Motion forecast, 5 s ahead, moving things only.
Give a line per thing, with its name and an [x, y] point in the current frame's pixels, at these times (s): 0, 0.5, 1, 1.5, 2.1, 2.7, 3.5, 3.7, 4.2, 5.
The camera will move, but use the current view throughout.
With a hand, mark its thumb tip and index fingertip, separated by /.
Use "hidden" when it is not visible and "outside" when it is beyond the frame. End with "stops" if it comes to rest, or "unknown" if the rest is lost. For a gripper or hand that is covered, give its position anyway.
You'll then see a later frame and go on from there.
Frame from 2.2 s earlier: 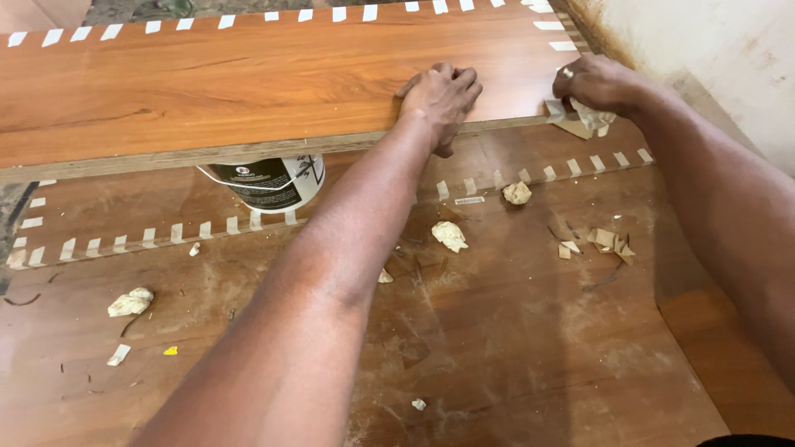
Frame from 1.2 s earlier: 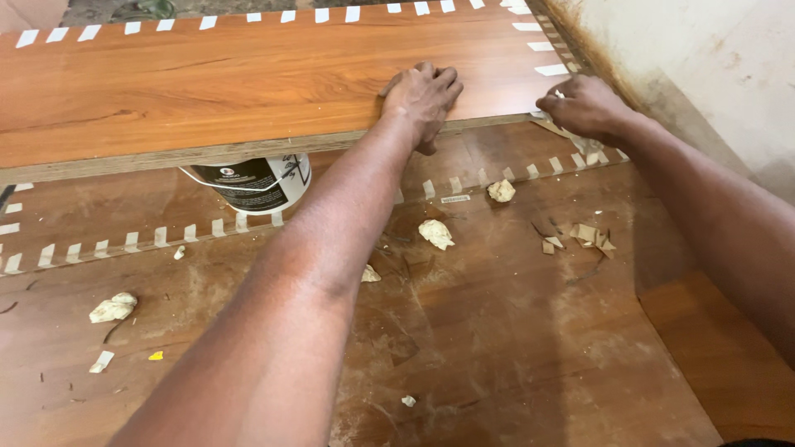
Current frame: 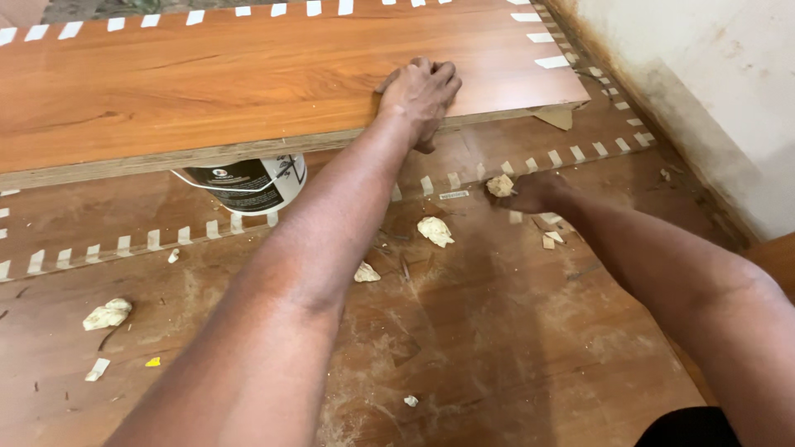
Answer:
orange wood-grain board: [267, 82] [297, 80] [322, 79] [353, 86] [341, 143] [297, 180] [389, 296] [384, 298] [417, 272] [345, 208]
crumpled wad of masking tape: [534, 215] [599, 185] [693, 143] [564, 31] [527, 178] [502, 230] hidden hidden hidden hidden

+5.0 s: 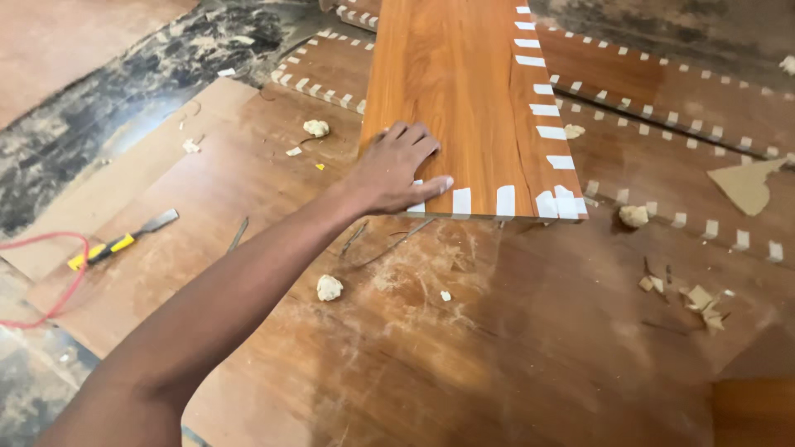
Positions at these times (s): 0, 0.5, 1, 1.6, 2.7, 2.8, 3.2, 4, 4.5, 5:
orange wood-grain board: [460, 68] [477, 59] [476, 80] [471, 87] [473, 105] [469, 103] [483, 112] stops
crumpled wad of masking tape: hidden [491, 168] [492, 168] [486, 162] [494, 164] [500, 160] [509, 168] [505, 227] [456, 256] [464, 231]
white tape strip: [416, 201] [416, 201] [416, 201] [416, 201] [416, 201] [416, 201] [440, 180] [447, 186] hidden hidden
white tape strip: [462, 201] [462, 201] [462, 201] [462, 201] [462, 201] [462, 201] [478, 189] [476, 214] [437, 214] hidden
left hand: [447, 183]/[435, 150] [454, 201]/[434, 161] [459, 198]/[436, 162] [458, 204]/[431, 166] [458, 196]/[431, 166] [455, 193]/[431, 166] [437, 165]/[434, 163] [442, 184]/[439, 182] [431, 273]/[435, 239] [455, 290]/[463, 264]
right hand: [557, 175]/[576, 139] [473, 202]/[484, 160] [469, 200]/[493, 172] [480, 169]/[494, 163] [488, 172]/[499, 169] [491, 171]/[500, 175] [499, 177]/[499, 176] [492, 218]/[488, 233] [441, 226]/[462, 209] [462, 202]/[467, 196]

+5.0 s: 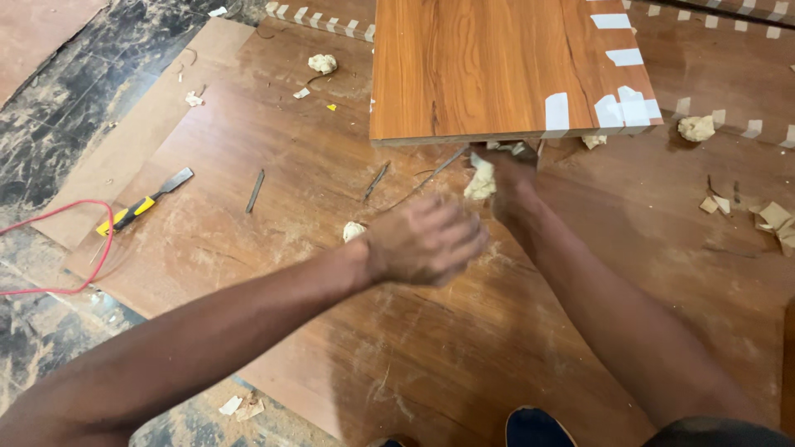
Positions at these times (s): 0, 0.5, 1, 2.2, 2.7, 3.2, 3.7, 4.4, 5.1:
orange wood-grain board: [497, 40] [497, 40] [497, 40] [475, 4] [480, 2] outside outside outside outside
crumpled wad of masking tape: [481, 181] [507, 234] [473, 25] [481, 57] [487, 61] [491, 59] [495, 52] [498, 104] [466, 66]
white tape strip: [632, 107] [632, 107] [632, 107] [600, 104] [621, 130] [602, 140] [536, 191] [532, 67] hidden
left hand: [474, 251]/[481, 221] [537, 259]/[525, 181] [487, 4]/[464, 39] [495, 48]/[471, 73] [497, 49]/[473, 72] [505, 63]/[474, 71] [513, 57]/[484, 59] [528, 64]/[519, 92] [458, 33]/[473, 32]
right hand: [476, 149]/[481, 141] [508, 214]/[496, 205] [551, 95]/[531, 75] [610, 82]/[620, 89] [613, 148]/[626, 177] [607, 136]/[587, 157] [531, 199]/[525, 206] [515, 86]/[547, 38] [514, 149]/[533, 102]

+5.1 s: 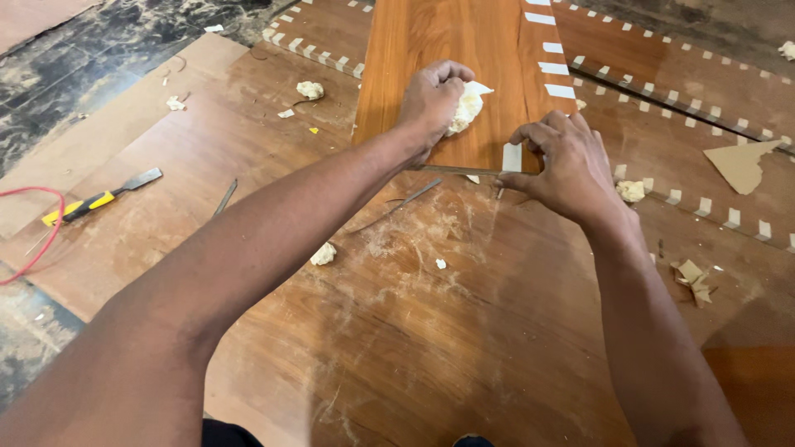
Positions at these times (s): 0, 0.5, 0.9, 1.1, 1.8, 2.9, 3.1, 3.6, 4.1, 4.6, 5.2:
orange wood-grain board: [460, 47] [461, 51] [463, 54] [464, 55] [471, 65] [463, 51] [465, 52] [460, 54] [467, 52] [466, 56] [467, 58]
crumpled wad of masking tape: [466, 108] [475, 118] [484, 114] [486, 119] [492, 126] [478, 111] [480, 111] [474, 120] [465, 115] [465, 119] [477, 121]
white tape strip: [556, 157] [556, 157] [556, 157] [556, 157] [556, 157] [556, 157] [556, 157] [556, 157] [556, 157] [554, 164] [552, 189]
left hand: [462, 81]/[475, 81] [474, 92]/[485, 102] [492, 76]/[470, 113] [508, 79]/[465, 120] [511, 93]/[476, 127] [486, 78]/[488, 91] [481, 85]/[488, 84] [494, 79]/[499, 93] [492, 118]/[476, 106] [493, 71]/[472, 103] [505, 72]/[477, 118]
right hand: [502, 181]/[521, 145] [505, 181]/[530, 149] [521, 151]/[528, 138] [525, 137]/[532, 141] [480, 201]/[503, 186] [559, 185]/[573, 143] [553, 183]/[570, 148] [550, 179]/[560, 146] [552, 183]/[575, 161] [559, 156]/[562, 151] [539, 205]/[568, 226]

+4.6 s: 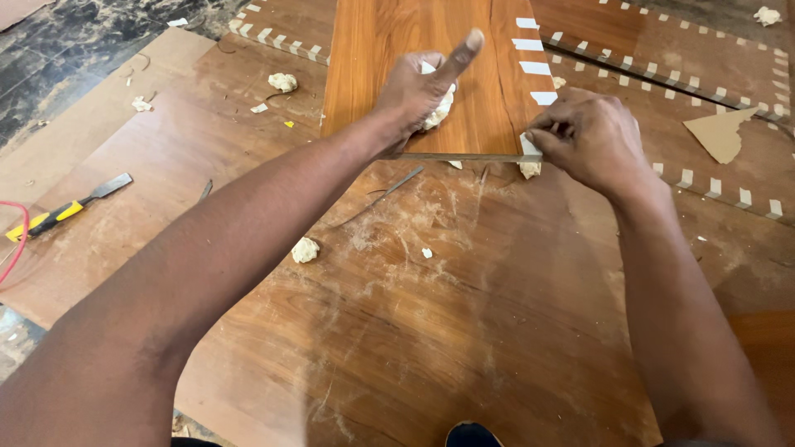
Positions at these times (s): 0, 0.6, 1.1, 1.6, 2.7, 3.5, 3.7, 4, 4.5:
white tape strip: [530, 145] [530, 170] [472, 166] [474, 64] hidden hidden hidden hidden hidden
left hand: [464, 52]/[445, 87] [475, 52]/[451, 102] [497, 90]/[462, 99] [477, 76]/[474, 91] [427, 15]/[449, 80] [433, 22]/[448, 84] [434, 25]/[449, 84] [437, 23]/[445, 72] [435, 22]/[440, 64]
right hand: [535, 137]/[538, 131] [518, 187]/[548, 207] [462, 204]/[468, 189] [472, 153]/[468, 93] [536, 169]/[528, 126] [539, 143]/[532, 127] [544, 132]/[545, 133] [540, 130]/[551, 138] [550, 127]/[557, 125]

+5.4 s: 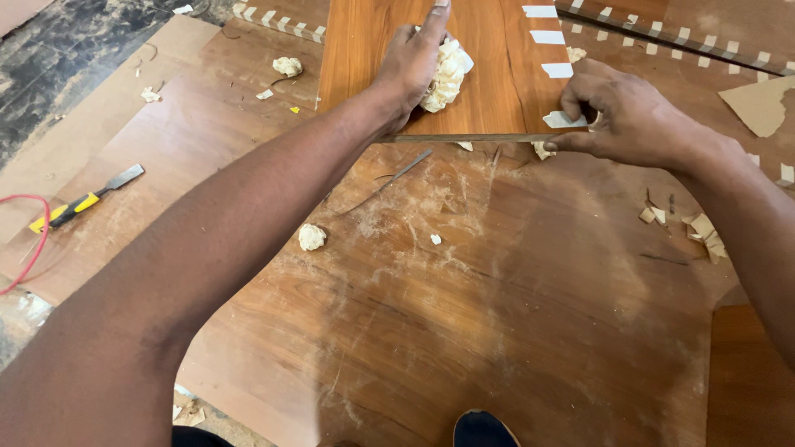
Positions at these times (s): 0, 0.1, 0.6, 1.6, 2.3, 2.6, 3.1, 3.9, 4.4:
orange wood-grain board: [445, 30] [446, 31] [446, 39] [446, 43] [449, 38] [447, 33] [444, 23] [445, 35] outside
crumpled wad of masking tape: [446, 73] [447, 73] [446, 77] [446, 75] [446, 76] [443, 74] [436, 67] [437, 82] [424, 79]
white tape strip: [564, 119] [564, 119] [564, 119] [564, 119] [560, 126] [585, 112] [601, 103] [531, 154] [448, 68]
left hand: [444, 2]/[443, 40] [444, 2]/[441, 42] [442, 10]/[438, 45] [445, 12]/[450, 49] [450, 8]/[442, 51] [447, 5]/[438, 41] outside/[450, 51] [445, 16]/[446, 53] [454, 19]/[455, 66]
right hand: [555, 146]/[577, 115] [553, 146]/[570, 112] [556, 124]/[548, 108] [555, 110]/[565, 114] [558, 116]/[558, 114] [592, 98]/[589, 102] [614, 113]/[605, 101] [504, 183]/[497, 177] [498, 121]/[499, 125]

